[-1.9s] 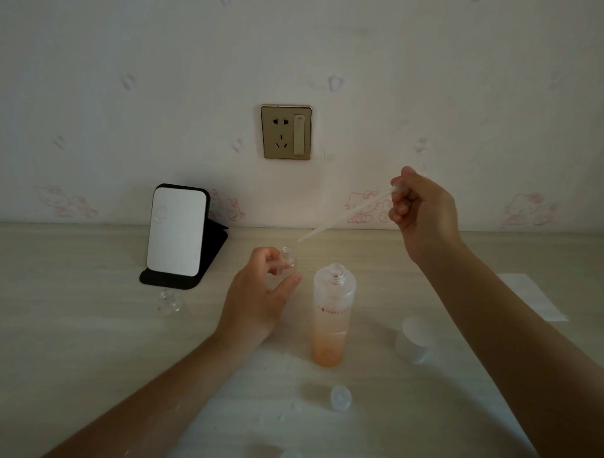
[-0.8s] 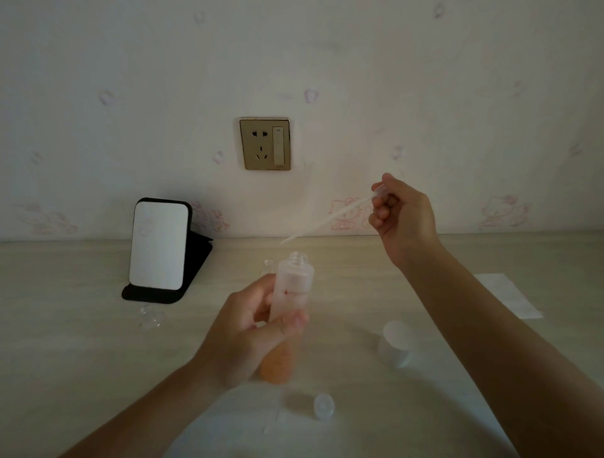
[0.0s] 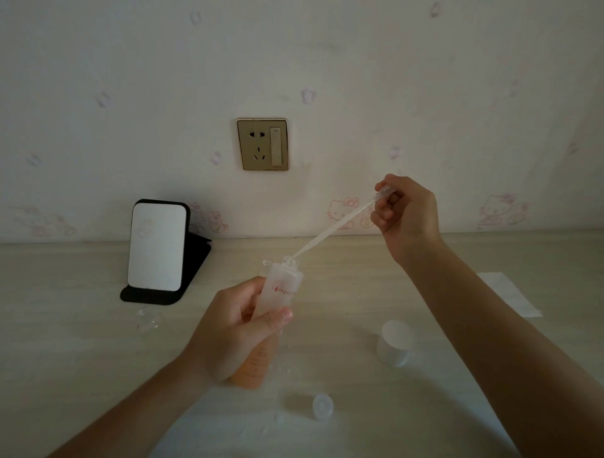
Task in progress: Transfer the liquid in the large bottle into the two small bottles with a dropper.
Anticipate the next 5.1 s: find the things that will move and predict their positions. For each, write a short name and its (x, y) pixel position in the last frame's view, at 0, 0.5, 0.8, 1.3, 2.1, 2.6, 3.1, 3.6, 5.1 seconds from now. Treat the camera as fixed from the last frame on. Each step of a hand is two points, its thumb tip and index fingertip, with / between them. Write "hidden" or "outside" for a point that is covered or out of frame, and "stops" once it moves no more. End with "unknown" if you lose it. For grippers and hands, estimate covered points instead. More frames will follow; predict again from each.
clear plastic dropper: (343, 221) (310, 253) (302, 261) (303, 252) (333, 219) (331, 220) (328, 223) (329, 225) (334, 217)
large frosted orange bottle: (269, 324) (271, 326) (270, 324) (269, 323) (300, 318) (308, 323) stops
small clear bottle: (266, 269) (266, 269) (266, 269) (266, 269) (266, 269) (263, 273) (261, 276) (258, 278) (262, 279)
left hand: (289, 308)/(289, 304) (295, 314)/(292, 305) (293, 311)/(292, 302) (292, 311)/(291, 299) (315, 327)/(309, 296) (285, 291)/(272, 270) (279, 285)/(271, 272) (278, 284)/(271, 265) (252, 265)/(241, 250)
right hand: (382, 181)/(379, 190) (321, 211)/(320, 226) (309, 218)/(313, 233) (321, 206)/(316, 221) (371, 188)/(369, 196) (371, 189)/(369, 196) (368, 191)/(366, 199) (364, 189)/(361, 199) (371, 179)/(369, 194)

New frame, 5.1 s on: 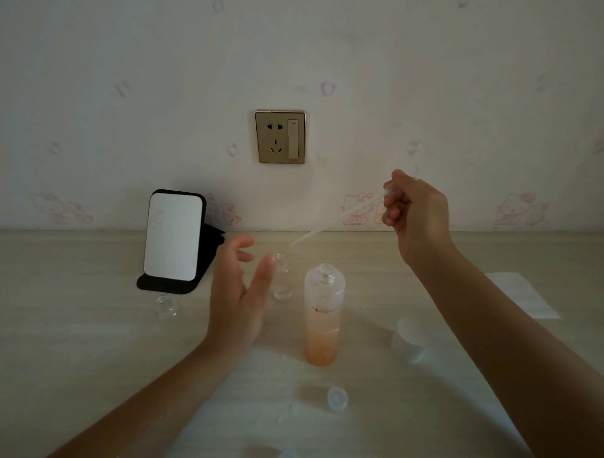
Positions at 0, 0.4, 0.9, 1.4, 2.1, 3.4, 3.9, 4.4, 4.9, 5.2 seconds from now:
clear plastic dropper: (351, 212) (349, 213) (355, 208) (353, 219) (326, 252) (364, 207) (353, 217) (353, 218) (349, 220) (347, 223)
large frosted orange bottle: (323, 315) (322, 316) (282, 315) (281, 318) (289, 323) (309, 308) (334, 323) stops
left hand: (269, 257)/(257, 242) (340, 329)/(332, 296) (304, 297)/(296, 298) (306, 301)/(302, 298) (315, 308)/(311, 298) (331, 308)/(321, 289) (361, 334)/(347, 296) (296, 284)/(267, 251) (291, 285)/(283, 267) (293, 286)/(289, 268)
right hand: (390, 174)/(388, 189) (392, 174)/(389, 187) (400, 172)/(404, 187) (387, 177)/(386, 191) (334, 203)/(338, 222) (407, 174)/(405, 181) (394, 179)/(392, 189) (393, 181)/(391, 191) (390, 183)/(387, 195) (385, 182)/(384, 196)

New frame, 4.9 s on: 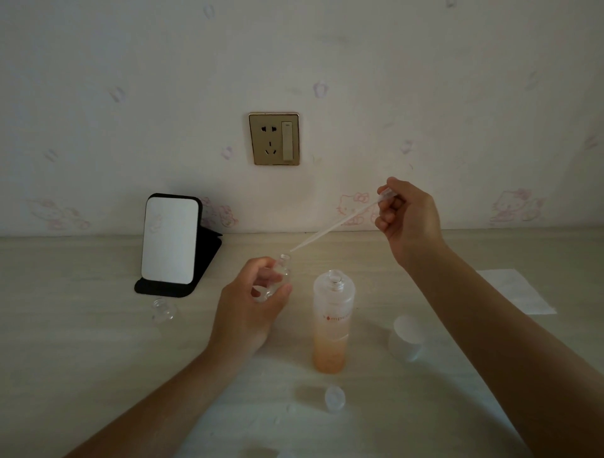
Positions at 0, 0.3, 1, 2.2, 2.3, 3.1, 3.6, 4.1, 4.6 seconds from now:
clear plastic dropper: (344, 220) (343, 223) (343, 220) (343, 223) (345, 219) (357, 213) (336, 238) (319, 249) (322, 243)
large frosted orange bottle: (332, 323) (332, 323) (332, 323) (330, 322) (321, 319) (282, 321) (289, 326) (286, 319) (286, 318)
small clear bottle: (274, 279) (276, 282) (277, 282) (285, 272) stops
left hand: (288, 286)/(280, 268) (290, 287)/(285, 269) (290, 290)/(287, 271) (342, 332)/(339, 306) (335, 322)/(332, 304) (303, 308)/(301, 305) (314, 315)/(317, 300) (307, 305)/(309, 293) (310, 306)/(312, 291)
right hand: (384, 183)/(382, 194) (379, 181)/(379, 195) (376, 174)/(373, 192) (383, 178)/(382, 194) (387, 177)/(381, 190) (398, 168)/(394, 181) (351, 189)/(349, 206) (327, 203)/(330, 221) (336, 196)/(333, 214)

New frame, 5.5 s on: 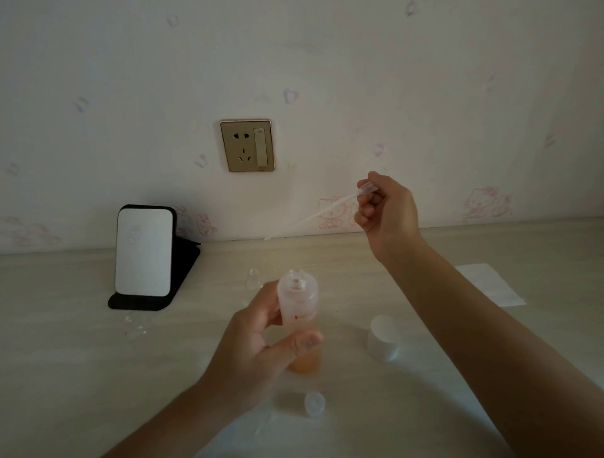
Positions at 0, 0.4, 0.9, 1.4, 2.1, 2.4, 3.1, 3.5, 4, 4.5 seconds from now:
clear plastic dropper: (323, 212) (319, 216) (318, 221) (314, 227) (310, 227) (311, 228) (316, 225) (324, 215) (332, 219) (331, 217)
large frosted orange bottle: (301, 322) (305, 323) (305, 323) (305, 323) (305, 323) (305, 323) (305, 324) (267, 322) (263, 325) (264, 326)
small clear bottle: (254, 286) (251, 288) (249, 290) (242, 288) (243, 288) (245, 288) (243, 281) stops
left hand: (318, 330)/(307, 295) (298, 318)/(284, 274) (276, 299)/(261, 282) (267, 290)/(260, 275) (269, 294)/(256, 277) (270, 293)/(249, 279) (317, 338)/(314, 299) (279, 318)/(281, 288) (276, 316)/(281, 300) (277, 314)/(281, 298)
right hand: (365, 178)/(361, 187) (361, 182)/(356, 191) (356, 184)/(354, 194) (351, 185)/(347, 196) (346, 179)/(345, 196) (349, 179)/(349, 198) (353, 179)/(351, 197) (363, 175)/(361, 191) (365, 175)/(368, 191) (369, 172)/(372, 190)

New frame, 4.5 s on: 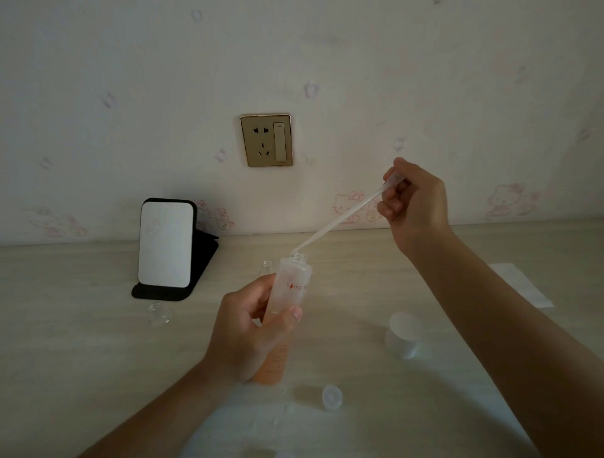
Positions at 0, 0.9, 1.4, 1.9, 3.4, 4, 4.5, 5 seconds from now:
clear plastic dropper: (350, 212) (326, 241) (323, 243) (339, 225) (334, 221) (328, 219) (331, 217) (334, 214)
large frosted orange bottle: (282, 319) (290, 324) (291, 323) (289, 322) (318, 311) stops
left hand: (296, 308)/(300, 292) (305, 316)/(311, 284) (305, 314)/(310, 284) (303, 314)/(308, 285) (279, 288)/(266, 276) (284, 288)/(270, 275) (283, 288)/(269, 272) (252, 271)/(239, 256)
right hand: (390, 167)/(392, 185) (332, 193)/(337, 213) (332, 190)/(329, 209) (364, 173)/(357, 189) (373, 181)/(368, 191) (358, 171)/(354, 186) (366, 167)/(359, 184) (371, 169)/(366, 185)

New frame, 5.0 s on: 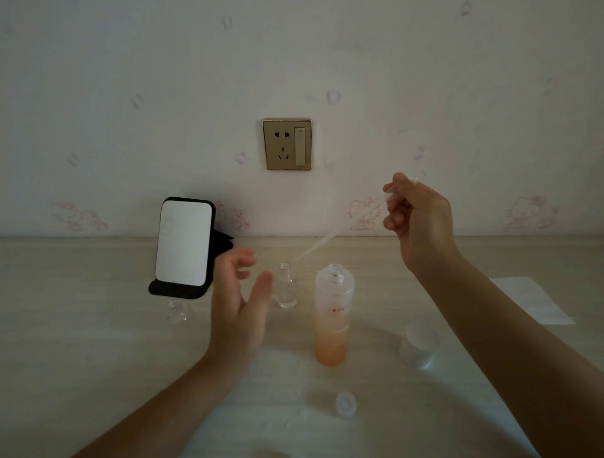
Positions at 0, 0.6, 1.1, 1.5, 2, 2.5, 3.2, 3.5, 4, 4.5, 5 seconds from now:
clear plastic dropper: (352, 220) (354, 220) (368, 218) (357, 225) (331, 258) (329, 257) (367, 220) (370, 215) (360, 223) (356, 226) (351, 227)
large frosted orange bottle: (332, 316) (327, 318) (289, 316) (292, 318) (294, 320) (294, 320) (298, 312) (319, 308) (344, 320) stops
left hand: (270, 273)/(257, 258) (340, 318)/(332, 267) (308, 303)/(313, 266) (313, 309)/(320, 267) (317, 310)/(323, 268) (317, 310)/(323, 268) (314, 304)/(317, 262) (334, 307)/(322, 258) (366, 331)/(348, 274) (312, 292)/(280, 264) (303, 291)/(286, 276)
right hand: (391, 177)/(386, 193) (396, 176)/(390, 191) (410, 174)/(409, 190) (385, 178)/(381, 193) (339, 214)/(339, 230) (340, 212)/(336, 226) (408, 179)/(403, 190) (412, 182)/(407, 192) (401, 185)/(396, 195) (396, 187)/(391, 198) (393, 187)/(388, 198)

